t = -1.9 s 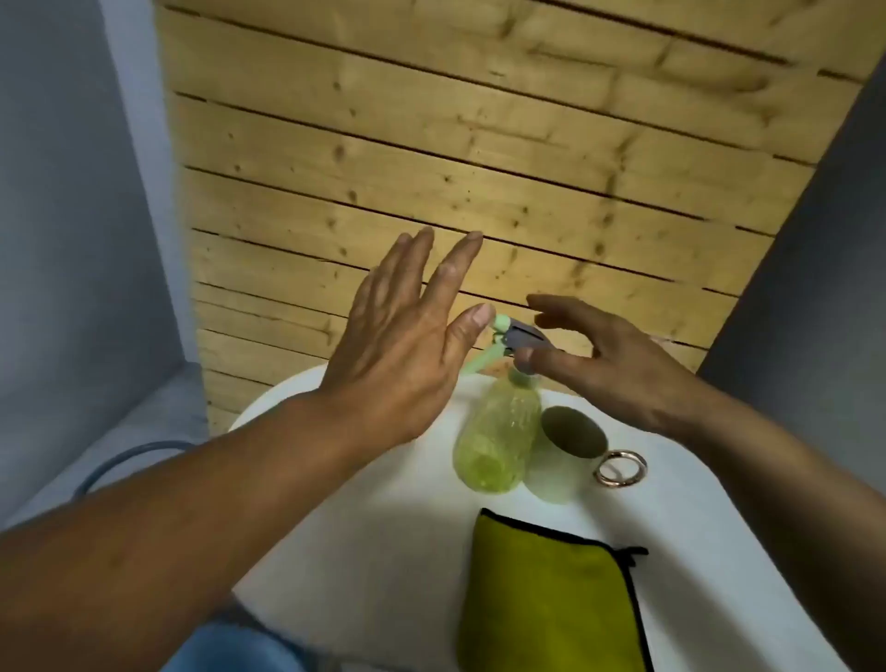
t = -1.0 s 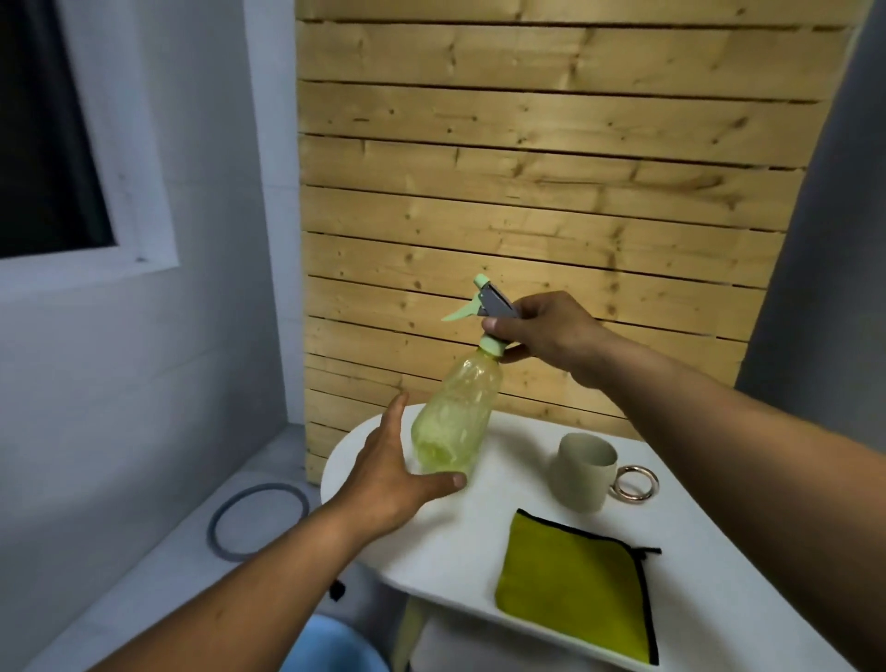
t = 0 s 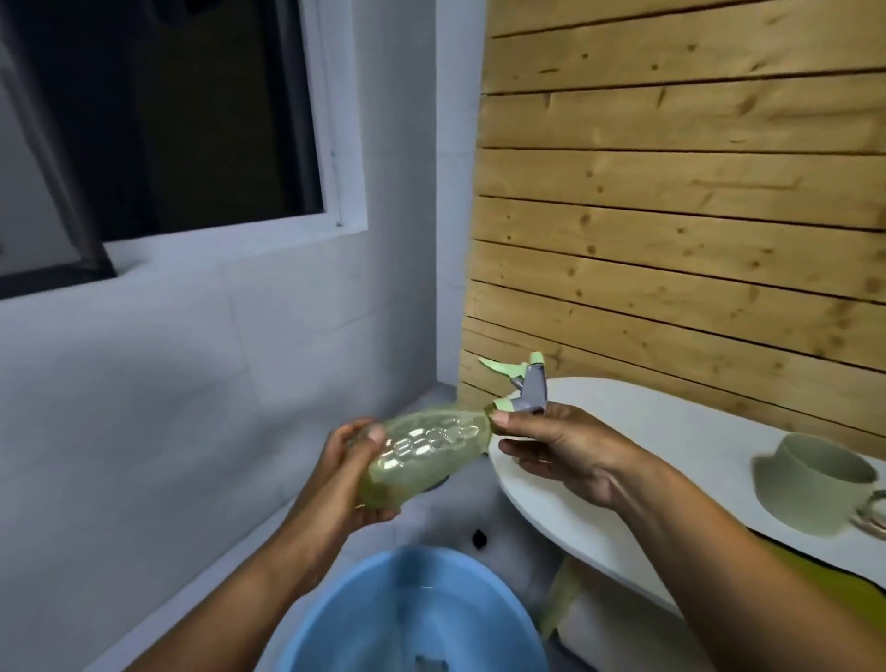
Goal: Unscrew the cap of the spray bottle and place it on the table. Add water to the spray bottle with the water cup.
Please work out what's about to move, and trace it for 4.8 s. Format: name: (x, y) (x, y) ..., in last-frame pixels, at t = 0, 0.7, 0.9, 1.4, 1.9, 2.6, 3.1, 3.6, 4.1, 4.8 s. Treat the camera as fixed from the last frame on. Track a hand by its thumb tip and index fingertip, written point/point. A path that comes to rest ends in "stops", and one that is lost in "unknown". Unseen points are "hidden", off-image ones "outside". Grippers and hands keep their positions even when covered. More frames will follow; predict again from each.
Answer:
translucent green bottle: (422, 453) (395, 464) (402, 452) (407, 447) (421, 443) (687, 395) (641, 387) (379, 458) (347, 651) outside
gray and green spray nozzle with tube: (526, 385) (639, 433) (644, 446) (617, 441) stops
pale green mug with metal ring handle: (817, 484) (817, 484) (817, 484) (817, 484) (817, 484) (811, 482) (791, 428) (508, 412) (423, 644) (437, 671)
left hand: (387, 431)/(386, 426) (354, 423)/(392, 468) (358, 420)/(400, 451) (375, 454)/(409, 449) (407, 460)/(419, 454) (694, 414)/(682, 426) (670, 422)/(623, 400) (408, 508)/(375, 454) outside/(354, 666) outside/(352, 657)
right hand: (490, 424)/(487, 423) (597, 425)/(607, 433) (596, 445)/(607, 458) (639, 440)/(651, 463) (851, 443)/(827, 434) (872, 458)/(869, 488) (838, 412)/(857, 462) (570, 404)/(579, 444) (453, 649)/outside outside

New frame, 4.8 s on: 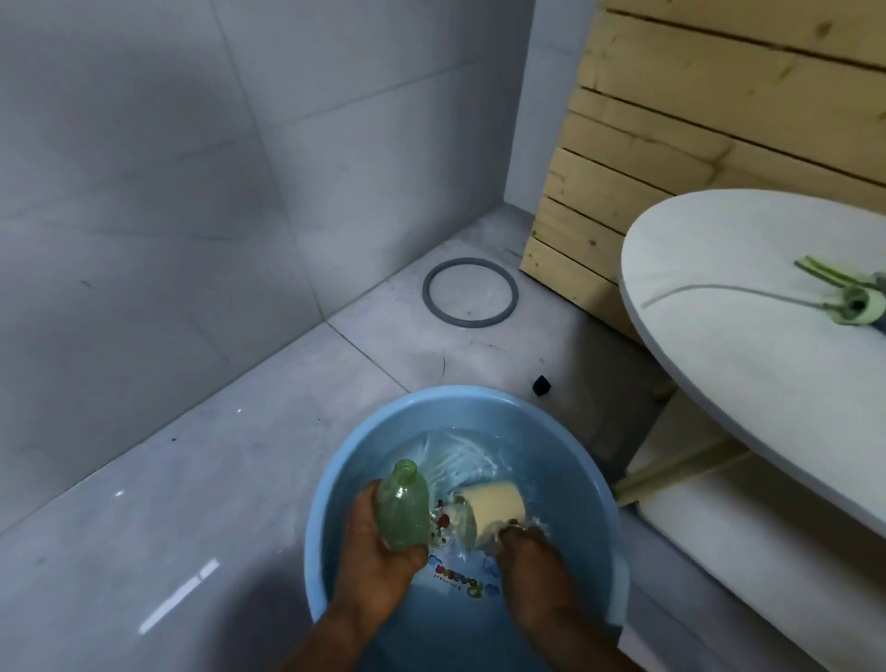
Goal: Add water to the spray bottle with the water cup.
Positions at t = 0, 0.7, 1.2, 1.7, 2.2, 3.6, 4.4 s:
translucent green bottle: (403, 504) (431, 519) (445, 510) stops
pale green mug with metal ring handle: (489, 511) (504, 469) (493, 463) (486, 457) (484, 461) (484, 457) (486, 454)
left hand: (424, 558)/(399, 494) (433, 564)/(415, 496) (452, 558)/(437, 492) (453, 553)/(425, 479) (457, 556)/(427, 481) (459, 559)/(430, 481) (457, 552)/(438, 490)
right hand: (507, 544)/(498, 539) (548, 483)/(561, 527) (544, 465)/(582, 516) (538, 456)/(574, 506) (533, 459)/(567, 503) (529, 466)/(551, 488) (527, 466)/(545, 485)

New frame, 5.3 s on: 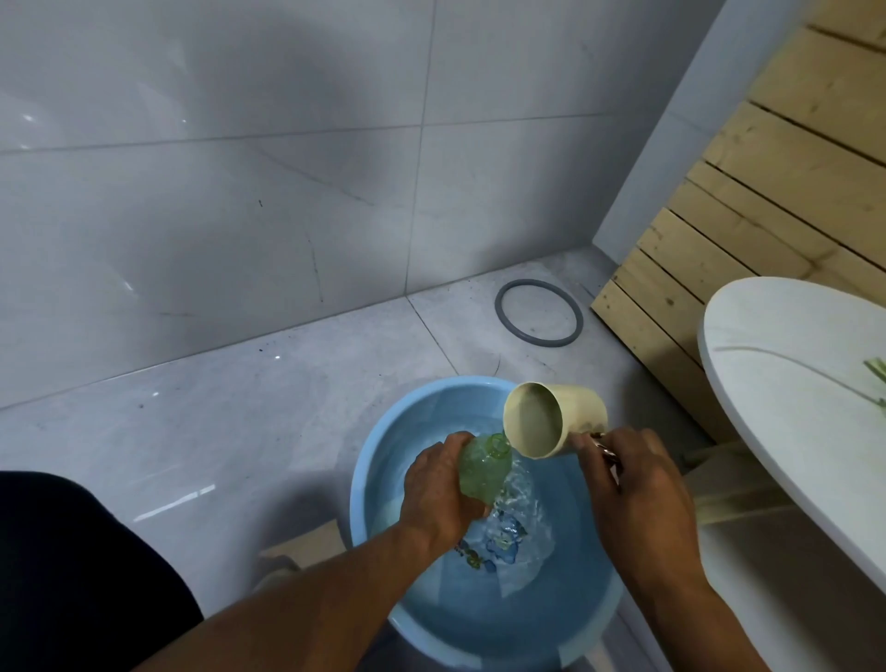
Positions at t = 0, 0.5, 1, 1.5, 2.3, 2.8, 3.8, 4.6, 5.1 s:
translucent green bottle: (485, 467) (484, 468) (484, 469) (484, 470) (484, 471) (485, 470) (463, 469) (458, 462) (467, 467)
pale green mug with metal ring handle: (552, 420) (550, 420) (548, 421) (547, 419) (543, 417) (537, 411) (535, 471) (513, 485) (542, 444)
left hand: (490, 512)/(482, 445) (494, 515)/(482, 447) (493, 516)/(481, 449) (494, 516)/(480, 451) (495, 513)/(479, 450) (495, 510)/(480, 450) (478, 503)/(465, 447) (474, 493)/(457, 439) (478, 504)/(468, 449)
right hand: (580, 442)/(593, 462) (574, 444)/(590, 461) (571, 445)/(585, 459) (568, 449)/(584, 457) (563, 451)/(579, 454) (559, 453)/(574, 453) (556, 493)/(543, 519) (533, 512)/(521, 528) (571, 467)/(569, 499)

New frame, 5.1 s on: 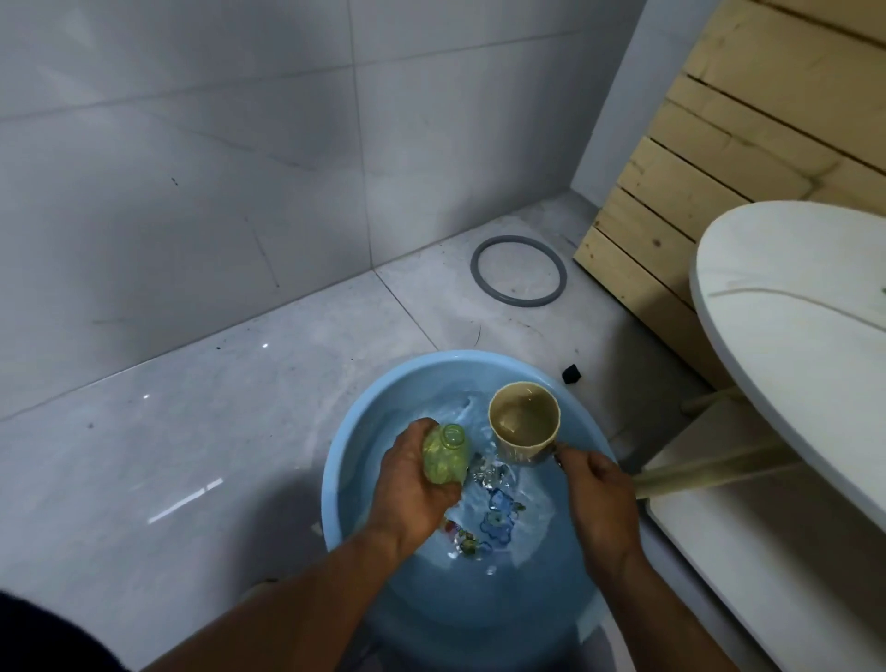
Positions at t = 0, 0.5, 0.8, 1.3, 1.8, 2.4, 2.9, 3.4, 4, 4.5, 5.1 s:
pale green mug with metal ring handle: (525, 421) (514, 398) (513, 397) (513, 395) (514, 393) (515, 391) (513, 389) (510, 387) (508, 382) (502, 380) (514, 386)
left hand: (462, 493)/(445, 434) (474, 479)/(452, 424) (476, 475)/(453, 421) (475, 473)/(448, 418) (471, 474)/(445, 419) (474, 475)/(446, 419) (472, 474)/(445, 417) (474, 476)/(447, 421) (477, 477)/(450, 422) (476, 474)/(451, 425) (481, 480)/(452, 428)
right hand: (558, 443)/(559, 478) (560, 412)/(583, 458) (556, 406)/(577, 448) (549, 404)/(563, 433) (547, 405)/(562, 430) (547, 406)/(560, 422) (543, 408)/(556, 421) (537, 411)/(552, 420) (534, 413)/(553, 420) (526, 416)/(547, 424) (536, 412)/(549, 430)

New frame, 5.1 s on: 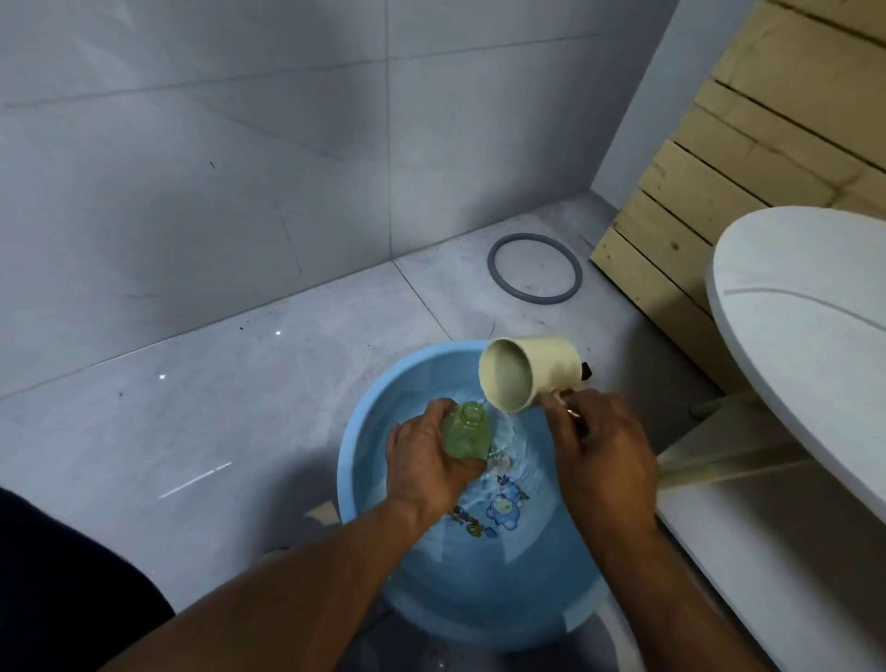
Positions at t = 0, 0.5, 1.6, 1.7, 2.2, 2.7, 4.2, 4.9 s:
translucent green bottle: (467, 432) (438, 435) (448, 442) (450, 440) (453, 438) (454, 437) (455, 437) (445, 424)
pale green mug with metal ring handle: (529, 373) (537, 465) (509, 400) (504, 395) (502, 397) (506, 394) (505, 393) (518, 449)
left hand: (492, 462)/(466, 413) (459, 467)/(442, 415) (472, 477)/(452, 424) (473, 476)/(454, 420) (469, 473)/(456, 419) (468, 471)/(454, 418) (471, 466)/(459, 420) (474, 448)/(449, 403)
right hand: (549, 397)/(561, 416) (548, 501)/(540, 506) (546, 414)/(569, 454) (545, 408)/(568, 451) (535, 406)/(552, 437) (536, 408)/(549, 427) (530, 410)/(546, 429) (547, 455)/(534, 479)

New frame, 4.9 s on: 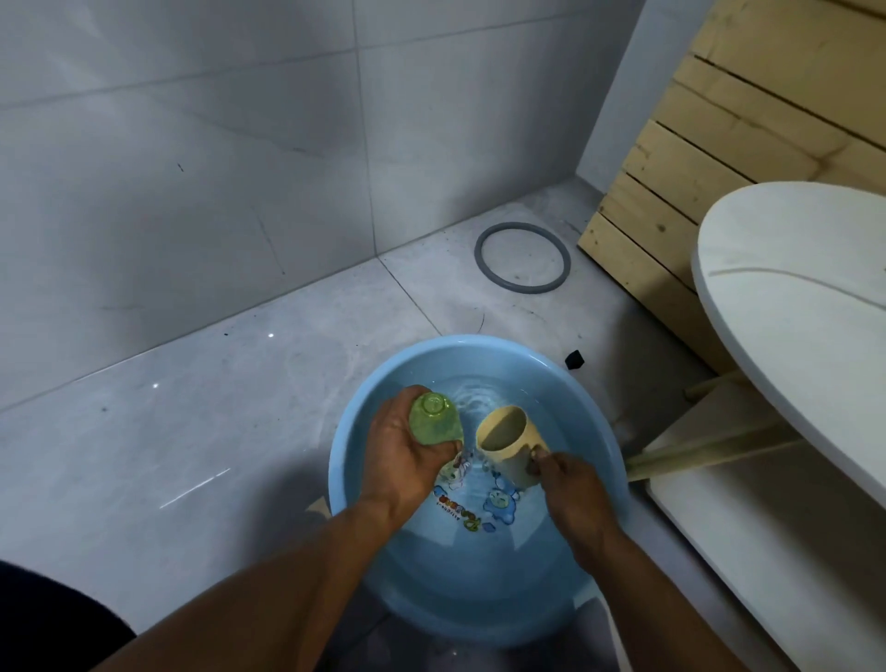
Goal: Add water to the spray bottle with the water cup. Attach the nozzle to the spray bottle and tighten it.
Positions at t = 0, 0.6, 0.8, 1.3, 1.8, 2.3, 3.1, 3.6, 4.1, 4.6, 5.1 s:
translucent green bottle: (435, 423) (431, 400) (431, 402) (466, 353) (723, 204) outside outside outside outside outside outside
pale green mug with metal ring handle: (511, 443) (510, 434) (515, 408) (577, 355) outside hidden outside outside outside stops
left hand: (465, 445)/(438, 400) (459, 421)/(428, 372) (458, 425)/(427, 374) (492, 374)/(476, 309) (843, 212)/(833, 60) outside outside outside outside outside outside
right hand: (540, 448)/(528, 473) (542, 515)/(532, 498) (557, 479)/(540, 458) (647, 394)/(617, 410) outside unknown

